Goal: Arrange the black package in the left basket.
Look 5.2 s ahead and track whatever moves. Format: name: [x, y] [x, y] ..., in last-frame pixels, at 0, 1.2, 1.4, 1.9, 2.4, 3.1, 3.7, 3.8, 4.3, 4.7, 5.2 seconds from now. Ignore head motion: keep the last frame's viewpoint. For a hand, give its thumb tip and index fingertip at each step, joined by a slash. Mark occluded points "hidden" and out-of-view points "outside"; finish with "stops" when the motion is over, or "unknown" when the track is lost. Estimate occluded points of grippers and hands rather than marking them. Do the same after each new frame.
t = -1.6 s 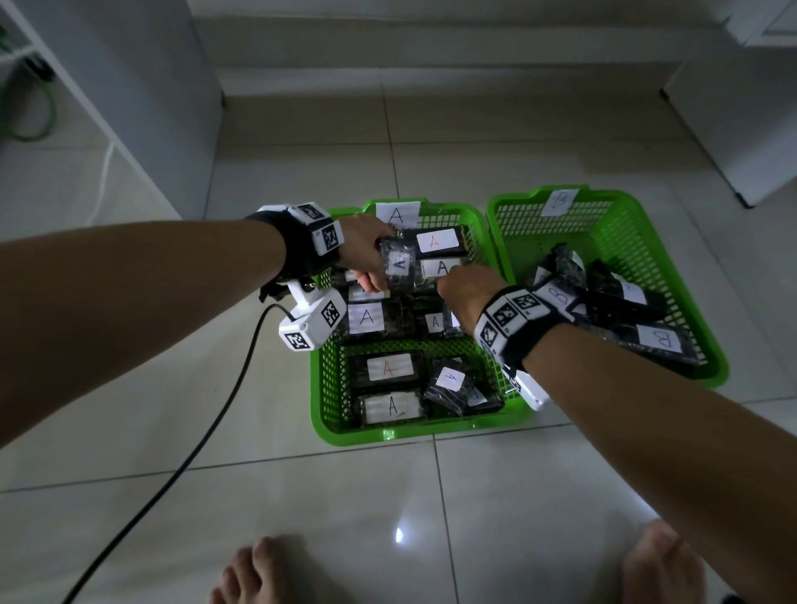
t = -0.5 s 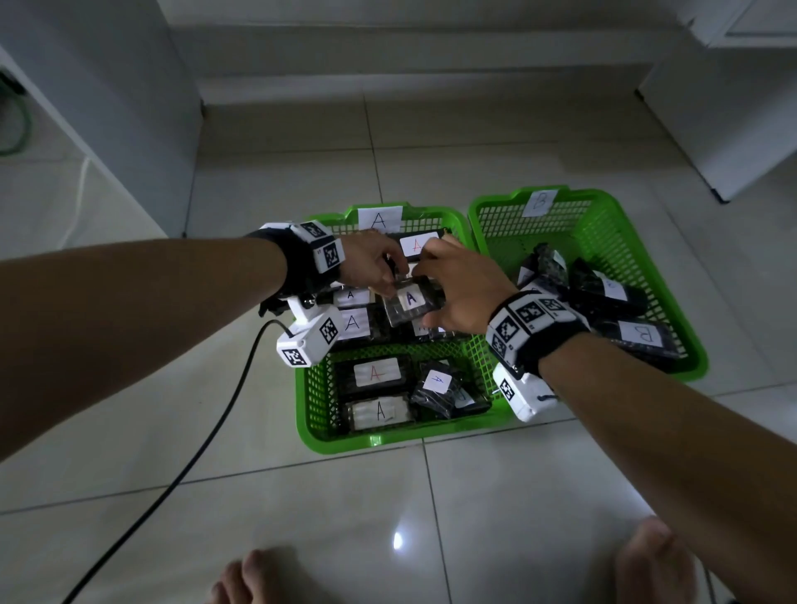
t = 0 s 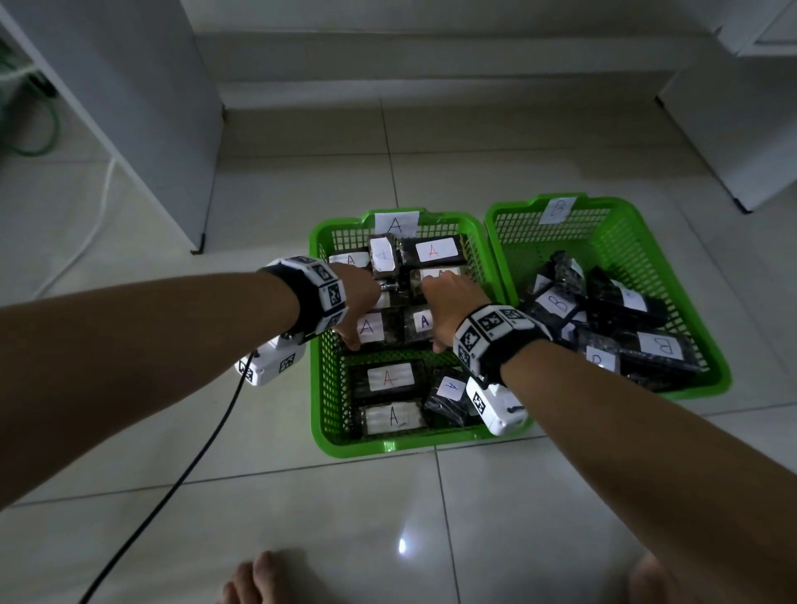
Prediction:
long black package with red A label: [390, 377] [390, 377] [390, 377] [399, 382] [371, 321] [371, 297] [363, 271] [369, 271] [383, 314] [428, 312] [459, 305]
package with wide white label and black A: [392, 417] [392, 417] [392, 417] [392, 417] [392, 417] [395, 416] [430, 293] [452, 271] [443, 312] [484, 249] [490, 254]
left hand: [361, 349]/[345, 317] [364, 346]/[350, 317] [378, 347]/[360, 328] [379, 399]/[371, 374] [359, 343]/[352, 311] [360, 321]/[355, 291] [355, 295]/[341, 272] [358, 297]/[349, 270] [376, 338]/[376, 298] [417, 334]/[420, 295] [447, 336]/[470, 299]
right hand: [443, 342]/[433, 302] [427, 352]/[422, 315] [437, 350]/[425, 341] [442, 352]/[440, 354] [430, 342]/[417, 317] [420, 425]/[418, 401] [460, 295]/[444, 288] [481, 263]/[459, 257] [460, 327]/[455, 307] [497, 276]/[500, 266] [483, 279]/[505, 285]

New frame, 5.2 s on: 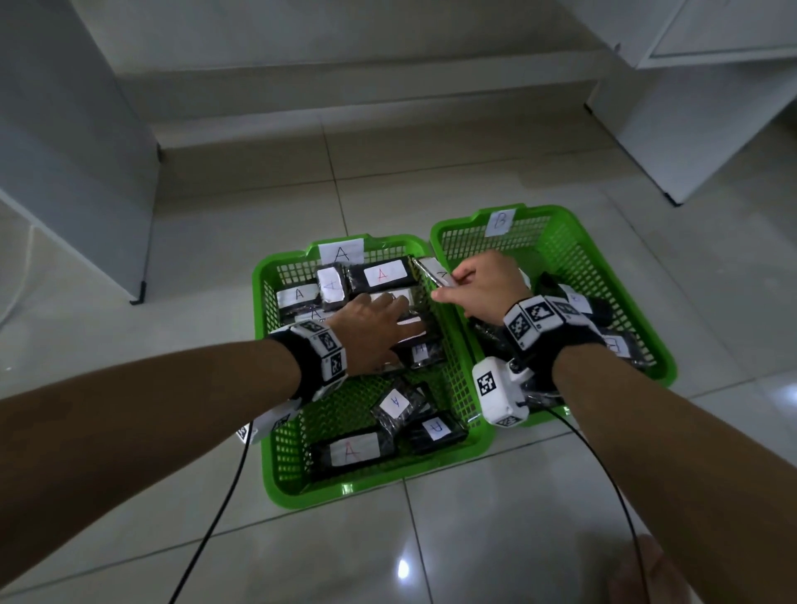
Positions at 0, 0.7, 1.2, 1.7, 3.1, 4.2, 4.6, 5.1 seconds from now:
package with wide white label and black A: [436, 273] [431, 273] [432, 275] [409, 288] hidden [356, 302] [378, 302] [378, 302]
small square black package with A label: [396, 405] [396, 405] [396, 405] [396, 405] [396, 405] [396, 405] [403, 417] [396, 426]
left hand: [402, 360]/[422, 319] [404, 372]/[424, 335] [399, 366]/[425, 353] [365, 326]/[353, 330] [349, 323]/[320, 310] [296, 312]/[290, 280] [357, 417]/[351, 413] [358, 445]/[368, 415]
right hand: [430, 299]/[454, 302] [427, 299]/[449, 303] [426, 301]/[445, 299] [424, 303]/[422, 287] [367, 337]/[367, 334] [369, 319]/[379, 333] [423, 405]/[423, 390] [399, 415]/[407, 386]

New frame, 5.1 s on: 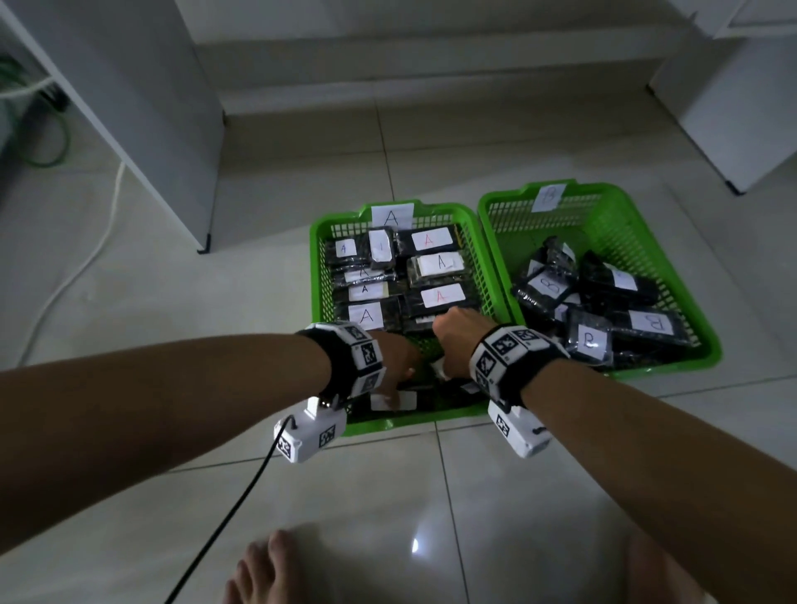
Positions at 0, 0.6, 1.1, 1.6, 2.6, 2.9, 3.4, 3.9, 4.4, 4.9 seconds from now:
long black package with red A on grayish label: [394, 400] [365, 293] [377, 289] [381, 287] [372, 290] stops
small square black package with A label: [441, 369] [421, 356] [432, 277] [442, 247] [439, 234] [444, 227] [349, 283] stops
black package with blue A label: [467, 390] [467, 390] [467, 390] [467, 390] [467, 390] [467, 390] [467, 390] [467, 390] [467, 390] [461, 335]
left hand: [398, 393]/[407, 369] [368, 291]/[369, 278] [358, 305]/[370, 278] [356, 293]/[360, 277] [342, 283]/[360, 246] [361, 306]/[365, 251] [326, 242]/[334, 233] [335, 269]/[347, 255] [457, 379]/[447, 371] [449, 327]/[438, 341]
right hand: [437, 370]/[446, 346] [423, 366]/[424, 350] [437, 290]/[438, 271] [449, 251]/[436, 235] [446, 252]/[429, 214] [440, 261]/[442, 216] [355, 299]/[351, 270] [360, 298]/[380, 283] [490, 333]/[484, 334] [462, 308]/[476, 324]

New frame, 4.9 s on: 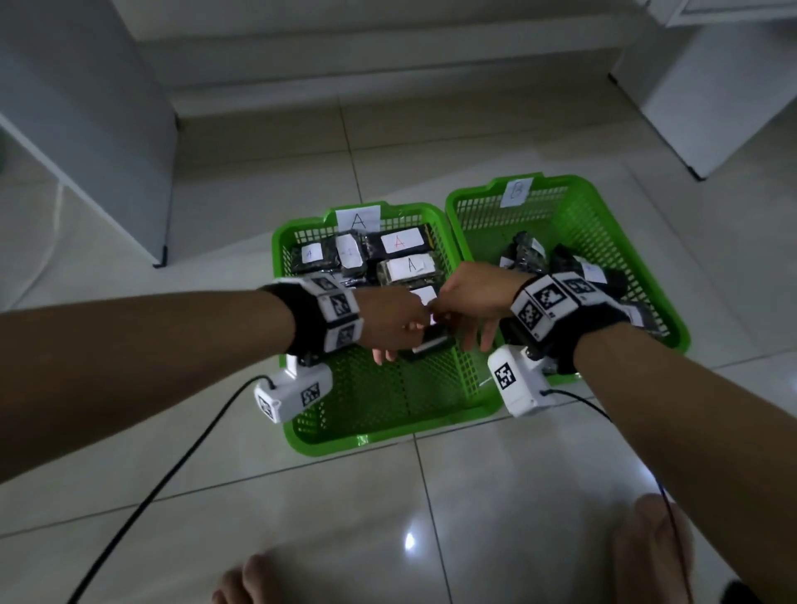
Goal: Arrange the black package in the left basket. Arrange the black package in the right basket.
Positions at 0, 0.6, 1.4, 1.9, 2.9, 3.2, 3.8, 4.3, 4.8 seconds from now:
black package with blue A label: [430, 341] [363, 248] [366, 227] [359, 266] [348, 289] stops
black package with small B label: [529, 250] [529, 250] [529, 250] [529, 250] hidden hidden [539, 245] [534, 239] [536, 215]
left hand: [419, 332]/[408, 348] [351, 277]/[358, 232] [361, 257]/[348, 236] [348, 292]/[340, 249] [327, 253]/[332, 237] [345, 213]/[361, 214] [538, 246]/[510, 248] [528, 252]/[516, 240] [527, 234]/[527, 205]
right hand: [432, 312]/[448, 326] [381, 272]/[385, 232] [378, 231]/[379, 232] [350, 284]/[362, 261] [366, 247]/[391, 238] [433, 199]/[444, 200] [555, 226]/[547, 222] [553, 250]/[538, 226] [548, 236]/[544, 213]

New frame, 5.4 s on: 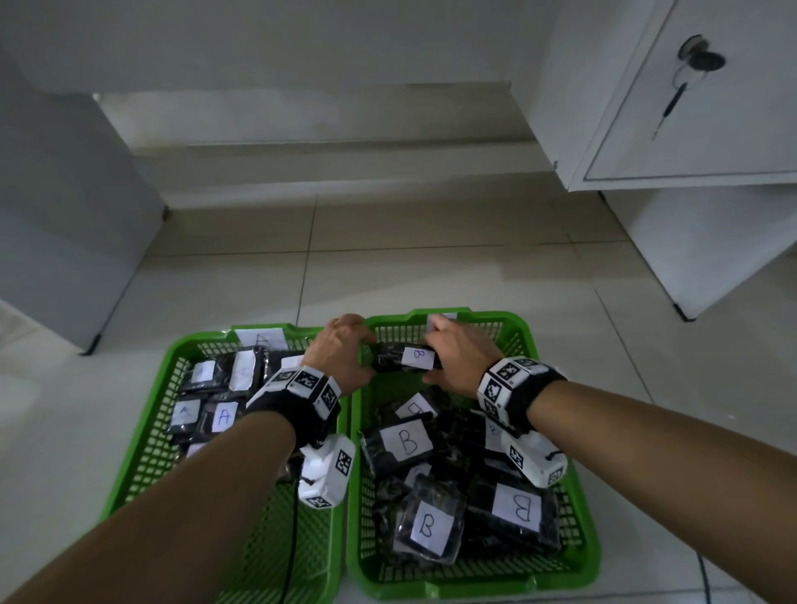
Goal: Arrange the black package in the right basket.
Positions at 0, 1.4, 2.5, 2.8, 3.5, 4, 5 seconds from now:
black package with small B label: [408, 357] [418, 331] [384, 372] [394, 373] [421, 377] stops
black package with large B label: [405, 441] [405, 441] [405, 441] [405, 441] [389, 364] [374, 326] [422, 405]
glossy black package with B label: hidden hidden hidden hidden [432, 446] [427, 422] [488, 351]
left hand: [372, 373]/[375, 342] [415, 349]/[415, 350] [369, 368]/[369, 334] [390, 394]/[403, 375] [380, 397]/[388, 348] [372, 358]/[365, 313] [401, 416]/[415, 367]
right hand: [420, 379]/[435, 359] [411, 368]/[430, 352] [408, 386]/[410, 365] [430, 390]/[433, 389] [441, 415]/[435, 411] [423, 438]/[424, 411] [461, 359]/[468, 360]

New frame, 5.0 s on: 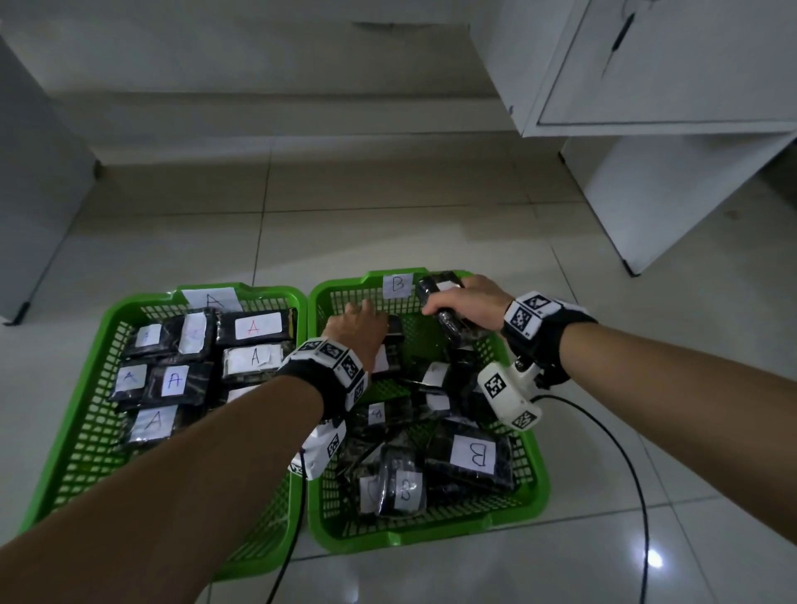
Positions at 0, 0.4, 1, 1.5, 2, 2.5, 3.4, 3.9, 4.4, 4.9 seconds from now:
glossy black package with B label: [446, 303] [433, 315] [416, 319] [413, 288] [421, 315] [416, 321] [416, 322] [432, 319] stops
long black package with B label: [436, 375] [436, 375] [436, 375] [436, 375] [436, 375] [436, 375] [436, 375] [421, 384] [446, 382] [445, 361]
left hand: [362, 371]/[375, 323] [373, 364]/[392, 279] [352, 357]/[363, 317] [353, 355]/[360, 320] [344, 359]/[337, 338] [343, 359]/[339, 337] [386, 298]/[378, 310] [378, 352]/[364, 345] [381, 366]/[388, 341] [388, 367]/[390, 341]
right hand: [418, 310]/[427, 313] [407, 324]/[420, 332] [393, 339]/[400, 342] [399, 317]/[411, 292] [437, 316]/[425, 297] [433, 339]/[422, 310] [424, 333]/[432, 332] [409, 391]/[440, 377] [414, 367]/[434, 378] [423, 345]/[439, 358]

